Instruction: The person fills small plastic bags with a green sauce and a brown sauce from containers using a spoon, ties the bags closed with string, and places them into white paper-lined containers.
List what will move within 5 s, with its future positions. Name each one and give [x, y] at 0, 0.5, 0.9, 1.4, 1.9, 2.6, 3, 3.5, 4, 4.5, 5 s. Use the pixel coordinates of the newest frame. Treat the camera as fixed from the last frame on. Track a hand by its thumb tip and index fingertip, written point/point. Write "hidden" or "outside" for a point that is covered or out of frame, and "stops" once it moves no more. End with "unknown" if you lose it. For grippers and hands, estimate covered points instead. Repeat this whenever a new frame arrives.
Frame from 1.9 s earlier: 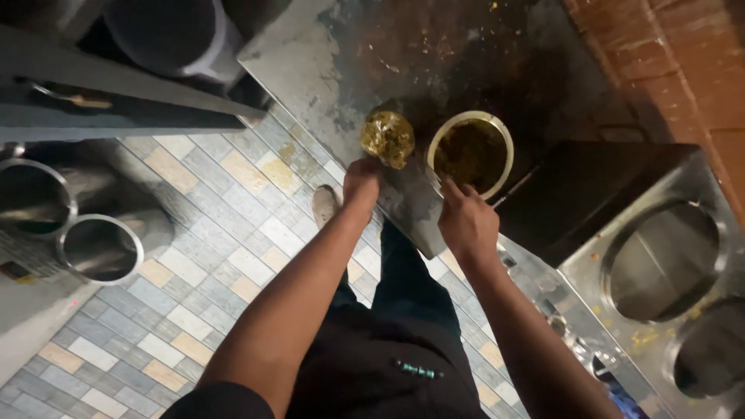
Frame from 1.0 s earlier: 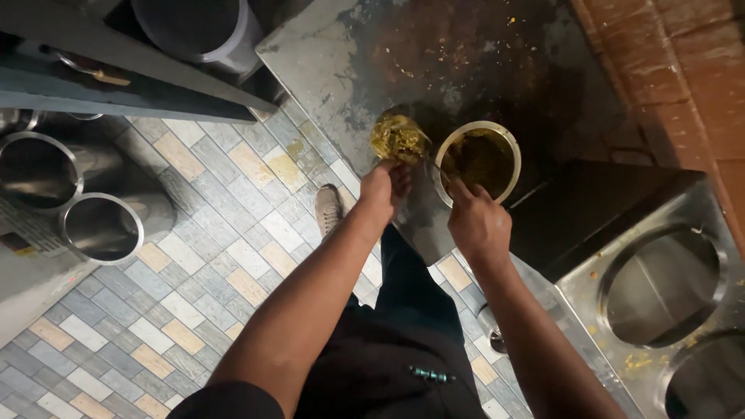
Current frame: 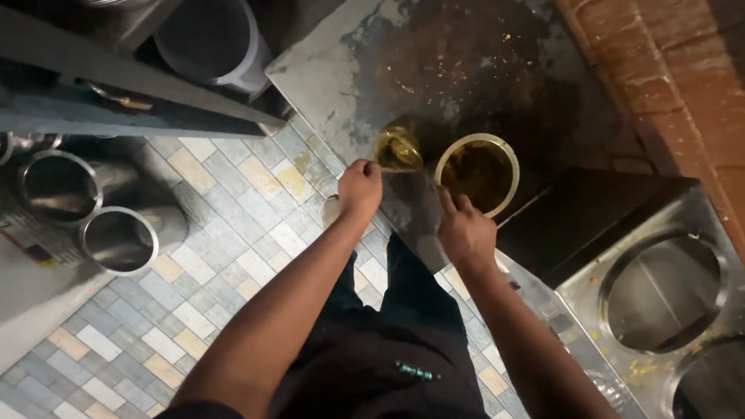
metal serving spoon: [428, 177] [429, 179] [429, 173] [435, 175] [467, 180] [469, 185] [463, 192] [459, 191] [474, 200] [444, 195] [415, 178]
left hand: [372, 163]/[372, 167] [383, 157]/[373, 164] [378, 153]/[369, 157] [373, 150]/[375, 158] [386, 131]/[383, 125] [435, 201]/[429, 164] [440, 195]/[430, 162] [449, 197]/[436, 169] [408, 209]/[398, 197] [379, 172]/[374, 171] [376, 164]/[373, 166]
right hand: [450, 217]/[444, 186] [448, 215]/[446, 189] [453, 203]/[447, 182] [463, 207]/[457, 187] [493, 229]/[484, 215] [506, 216]/[511, 218] [486, 220]/[479, 214] [472, 217]/[469, 214] [481, 241]/[476, 224] [458, 249]/[451, 237] [425, 210]/[424, 190]

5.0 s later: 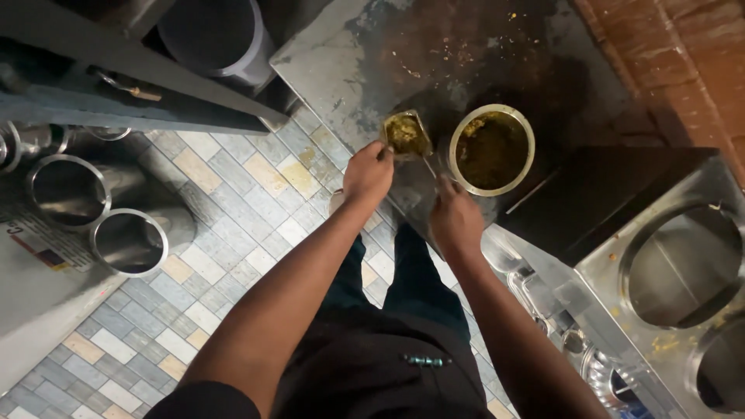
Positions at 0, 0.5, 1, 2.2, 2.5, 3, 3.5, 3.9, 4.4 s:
clear plastic bag of yellow-green curry: [406, 135] [406, 132] [408, 133] [412, 159] [434, 206] [462, 290] outside outside outside
metal serving spoon: [427, 163] [427, 156] [448, 149] [512, 188] [512, 188] hidden hidden hidden hidden
left hand: [389, 148]/[387, 151] [390, 147]/[388, 154] [385, 145]/[384, 145] [381, 160]/[381, 161] [402, 219]/[404, 215] [477, 351]/[477, 336] outside outside outside
right hand: [440, 193]/[439, 172] [442, 200]/[442, 169] [468, 201]/[471, 179] [443, 161]/[438, 148] [495, 230]/[482, 215] [511, 324]/[512, 309] outside outside outside

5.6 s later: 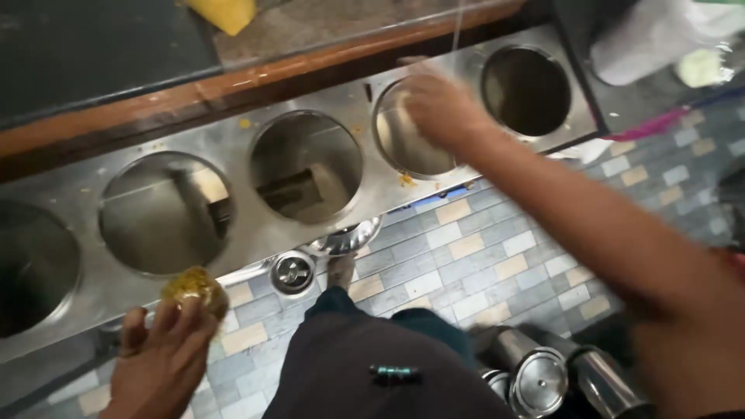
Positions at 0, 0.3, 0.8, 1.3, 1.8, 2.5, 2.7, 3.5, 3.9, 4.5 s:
clear plastic bag of yellow-green curry: [194, 296] [185, 305] [447, 179] [380, 362] outside outside outside outside outside outside
thin white string: [458, 35] [451, 63] [434, 137] [422, 282] [342, 417] outside [375, 417] [456, 363] [408, 353] [384, 283]
left hand: [192, 349]/[211, 315] [171, 324]/[170, 315] [425, 198]/[424, 175] [367, 372]/[368, 350] outside outside outside outside outside outside
right hand: [422, 121]/[417, 109] [533, 272]/[546, 261] [494, 98]/[459, 102] [426, 210]/[381, 165] outside outside outside [137, 368]/[131, 348] outside outside

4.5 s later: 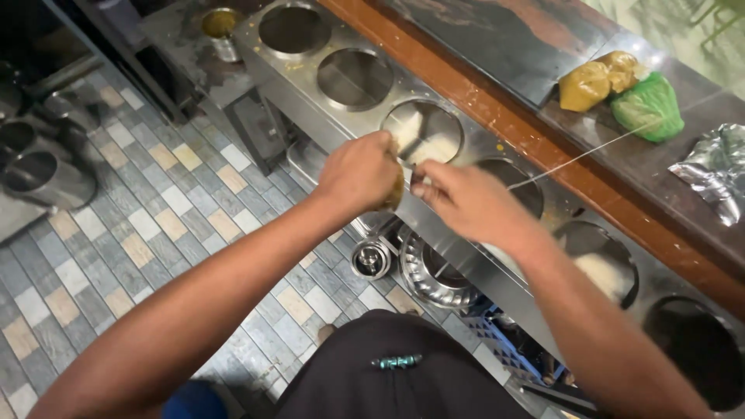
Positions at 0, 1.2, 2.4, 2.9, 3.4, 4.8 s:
clear plastic bag of yellow-green curry: [393, 186] [564, 211] [405, 109] [416, 145] [417, 115] [427, 182]
thin white string: [570, 162] [549, 97] [537, 186] [482, 233] [539, 187] hidden
left hand: [389, 158]/[392, 159] [475, 128]/[494, 133] [405, 129]/[414, 130] [379, 115]/[397, 114] [382, 109]/[401, 96] [382, 140]/[394, 145]
right hand: [416, 194]/[422, 181] [436, 170]/[438, 147] [432, 227]/[420, 222] [414, 226]/[409, 217] [373, 203]/[371, 202] [370, 242]/[366, 229]

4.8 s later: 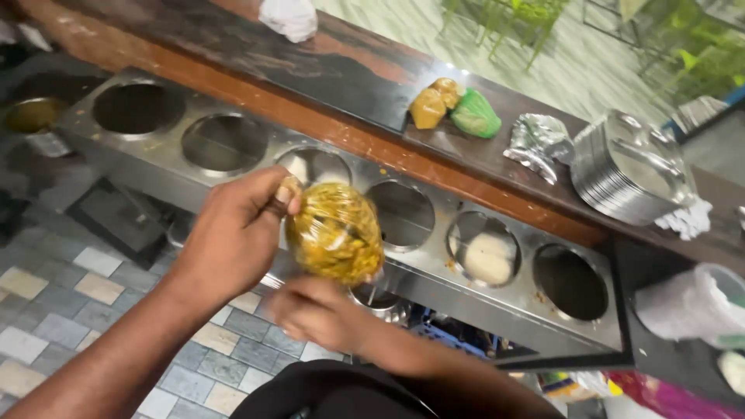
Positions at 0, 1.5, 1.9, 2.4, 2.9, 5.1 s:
clear plastic bag of yellow-green curry: [335, 233] [453, 100] [418, 63] [416, 58] hidden hidden
thin white string: hidden [476, 126] [496, 170] stops
left hand: [279, 207]/[293, 208] [442, 102]/[445, 99] [415, 57]/[412, 58] [359, 95]/[357, 76] [55, 276]/[44, 261] unknown
right hand: [297, 301]/[289, 291] [548, 79]/[543, 94] [551, 190]/[543, 172] unknown

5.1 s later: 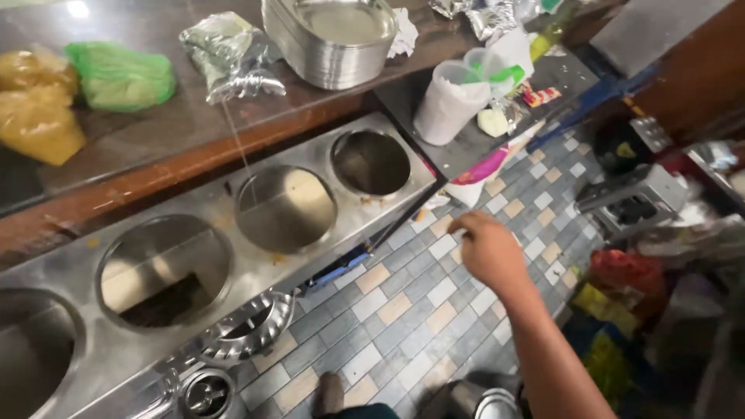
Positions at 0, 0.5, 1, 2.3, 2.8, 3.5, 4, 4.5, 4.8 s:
bunch of white carry bags: [448, 107] [448, 107] [463, 99] [443, 119] [463, 105] [463, 111] [482, 86] stops
tall translucent plastic tub: [449, 102] [449, 102] [449, 102] [444, 113] [467, 107] [473, 95] [477, 89] stops
empty clear plastic bag: hidden hidden hidden hidden hidden hidden [493, 62] [489, 63] [512, 44]
right hand: [466, 241]/[449, 235] [510, 138]/[499, 135] [449, 90]/[440, 93] [450, 129]/[436, 123] [482, 103]/[478, 102] [474, 132]/[447, 128] [495, 54]/[492, 55] [500, 55]/[499, 60] [516, 34]/[520, 35]

